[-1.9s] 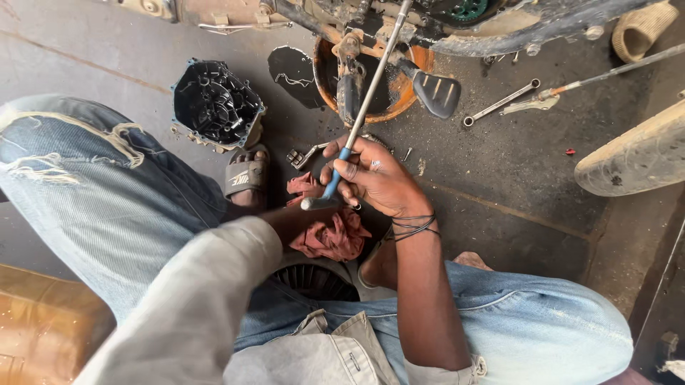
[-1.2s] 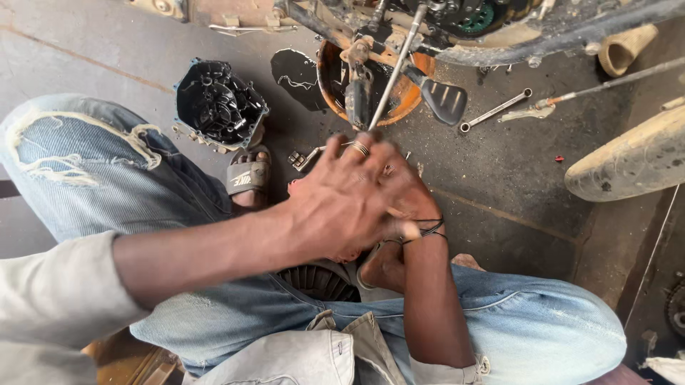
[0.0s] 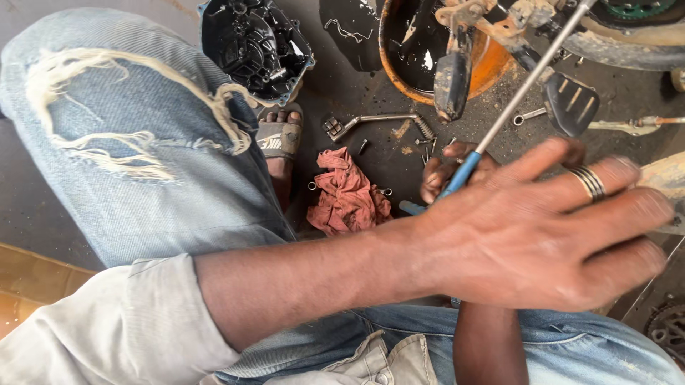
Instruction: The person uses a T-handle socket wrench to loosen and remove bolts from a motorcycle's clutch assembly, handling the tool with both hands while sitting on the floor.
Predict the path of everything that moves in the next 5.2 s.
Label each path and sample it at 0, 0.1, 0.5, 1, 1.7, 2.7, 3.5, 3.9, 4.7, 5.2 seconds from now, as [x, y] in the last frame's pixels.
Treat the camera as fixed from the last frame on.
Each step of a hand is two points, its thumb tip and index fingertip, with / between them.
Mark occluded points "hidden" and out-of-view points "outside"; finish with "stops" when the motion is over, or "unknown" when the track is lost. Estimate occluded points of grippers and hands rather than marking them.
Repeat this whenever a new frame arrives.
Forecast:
T-handle socket wrench with blue handle: [501, 122] [506, 119] [506, 121] [494, 134] [505, 120] [521, 134] [507, 122] [515, 137] [520, 127] [514, 125]
left hand: [596, 265]/[623, 252] [611, 262]/[644, 246] [537, 195]/[532, 171] [399, 130]/[391, 138] [538, 266]/[563, 243] [418, 158]/[403, 155] [451, 194]/[495, 175] [427, 174]/[432, 167] [428, 163]/[419, 156] [504, 104]/[486, 106]
right hand: [480, 162]/[452, 151] [498, 179]/[458, 161] [473, 185]/[478, 156] [452, 193]/[441, 192] [458, 188]/[446, 173] [484, 183]/[467, 173] [463, 176]/[451, 174] [480, 177]/[466, 167] [482, 178]/[468, 169] [478, 171]/[463, 158]

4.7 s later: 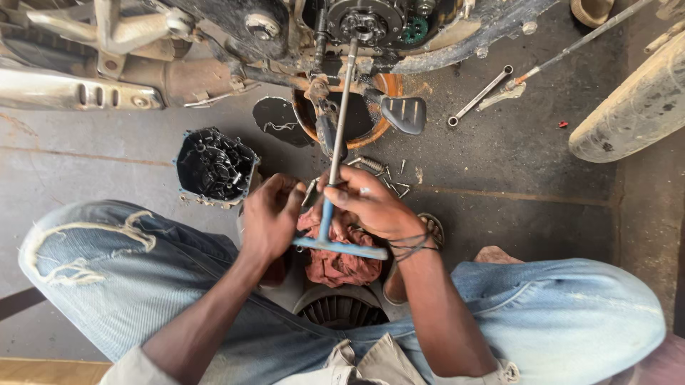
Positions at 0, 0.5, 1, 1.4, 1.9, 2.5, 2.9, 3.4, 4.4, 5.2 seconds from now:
T-handle socket wrench with blue handle: [339, 145] [338, 145] [348, 150] [336, 149] [343, 148] [341, 149] [340, 142] [343, 145] [335, 142] [316, 141]
left hand: [304, 197]/[302, 194] [258, 155]/[282, 152] [311, 201]/[309, 200] [328, 208]/[331, 203] [358, 236]/[344, 191] [282, 156]/[306, 165] [284, 171]/[308, 169] [323, 226]/[328, 194] [378, 249]/[393, 224] [209, 195]/[241, 176]
right hand: [330, 192]/[323, 190] [329, 189]/[319, 183] [339, 193]/[328, 190] [326, 192]/[314, 181] [335, 203]/[326, 185] [316, 204]/[317, 194] [321, 197]/[317, 185] [325, 196]/[320, 187] [310, 208]/[308, 190] [286, 210]/[282, 216]

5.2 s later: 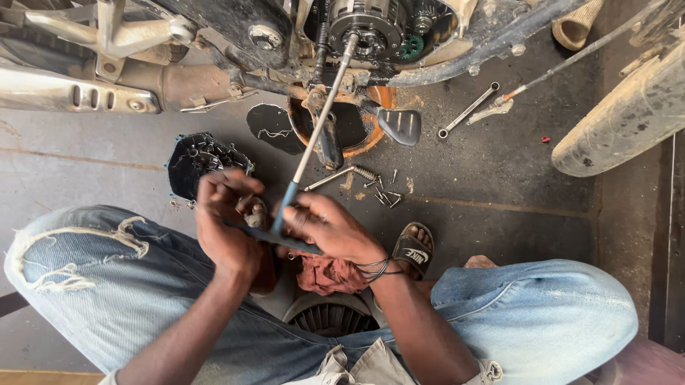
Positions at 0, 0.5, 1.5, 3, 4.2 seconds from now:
T-handle socket wrench with blue handle: [310, 145] [325, 141] [323, 145] [331, 148] [323, 146]
left hand: [202, 196]/[235, 179] [280, 215]/[301, 221] [246, 225]/[266, 192] [304, 228]/[307, 215] [263, 166]/[265, 162]
right hand: [279, 213]/[275, 219] [308, 207]/[291, 204] [302, 205]/[299, 204] [320, 207]/[311, 196] [310, 199]/[296, 180]

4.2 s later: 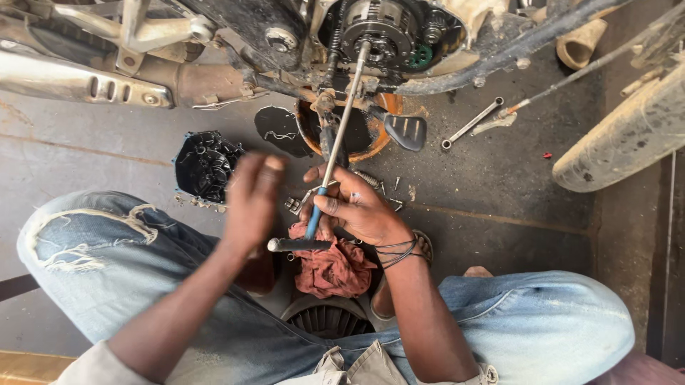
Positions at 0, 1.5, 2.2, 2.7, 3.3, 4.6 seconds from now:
T-handle socket wrench with blue handle: [336, 148] [356, 151] [358, 149] [364, 145] [366, 148] [356, 141]
left hand: [277, 164]/[278, 161] [334, 155]/[329, 143] [359, 153]/[352, 147] [358, 156]/[355, 144] [362, 156]/[360, 144] [365, 152]/[360, 137]
right hand: [321, 197]/[308, 179] [341, 183]/[325, 178] [352, 182]/[335, 179] [357, 181]/[340, 185] [359, 179]/[346, 187] [314, 208]/[328, 228]

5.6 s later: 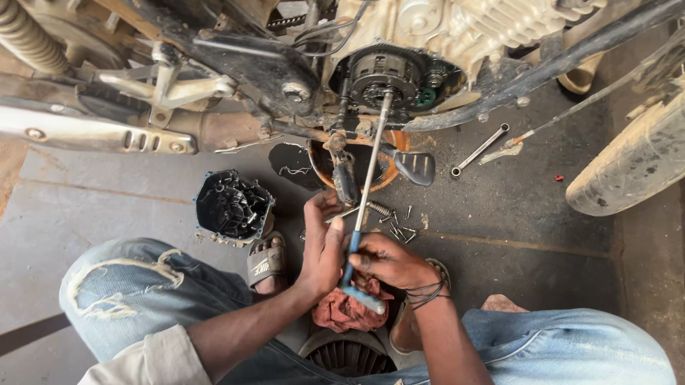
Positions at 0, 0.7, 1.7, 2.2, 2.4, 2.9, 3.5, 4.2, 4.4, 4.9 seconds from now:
left hand: [340, 219]/[333, 192] [380, 296]/[415, 266] [334, 223]/[326, 199] [390, 308]/[396, 290] [361, 278]/[368, 249] [338, 245]/[335, 236] [325, 206]/[336, 213] [345, 216]/[345, 219] stops
right hand: [352, 261]/[345, 260] [367, 260]/[351, 233] [350, 237]/[342, 241] [342, 242]/[336, 232] [350, 240]/[342, 243] [361, 237]/[349, 235] [353, 239]/[342, 230] [352, 236]/[340, 220] [352, 236]/[340, 228] [360, 236]/[347, 232]

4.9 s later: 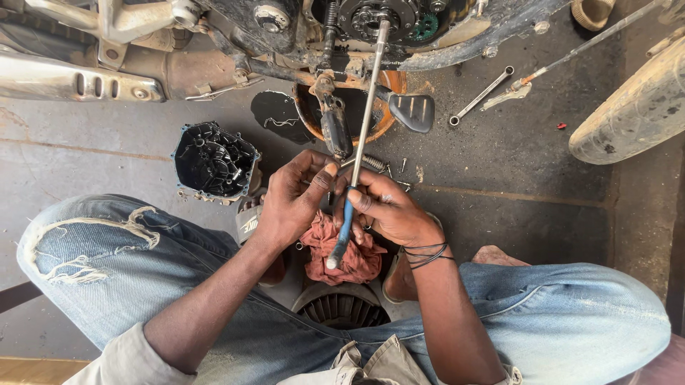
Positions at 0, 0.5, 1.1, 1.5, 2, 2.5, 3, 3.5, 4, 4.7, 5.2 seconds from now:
T-handle socket wrench with blue handle: [363, 137] [367, 137] [365, 130] [356, 145] [357, 138] [360, 134] [359, 136] [357, 136] [359, 135] [358, 138] [344, 144]
left hand: [332, 171]/[333, 172] [334, 179]/[332, 172] [294, 230]/[320, 200] [342, 240]/[340, 232] [314, 164]/[317, 159] [366, 134]/[371, 112] [362, 137]/[363, 109] [364, 135]/[364, 109] [297, 60]/[305, 60] [322, 105]/[331, 94] [352, 135]/[354, 122]
right hand: [351, 193]/[337, 189] [363, 192]/[340, 185] [361, 196]/[345, 191] [347, 205]/[337, 199] [344, 212]/[339, 206] [342, 206]/[334, 200] [347, 210]/[336, 205] [349, 205]/[335, 204] [351, 205]/[339, 201] [348, 204]/[340, 198] [322, 208]/[321, 198]

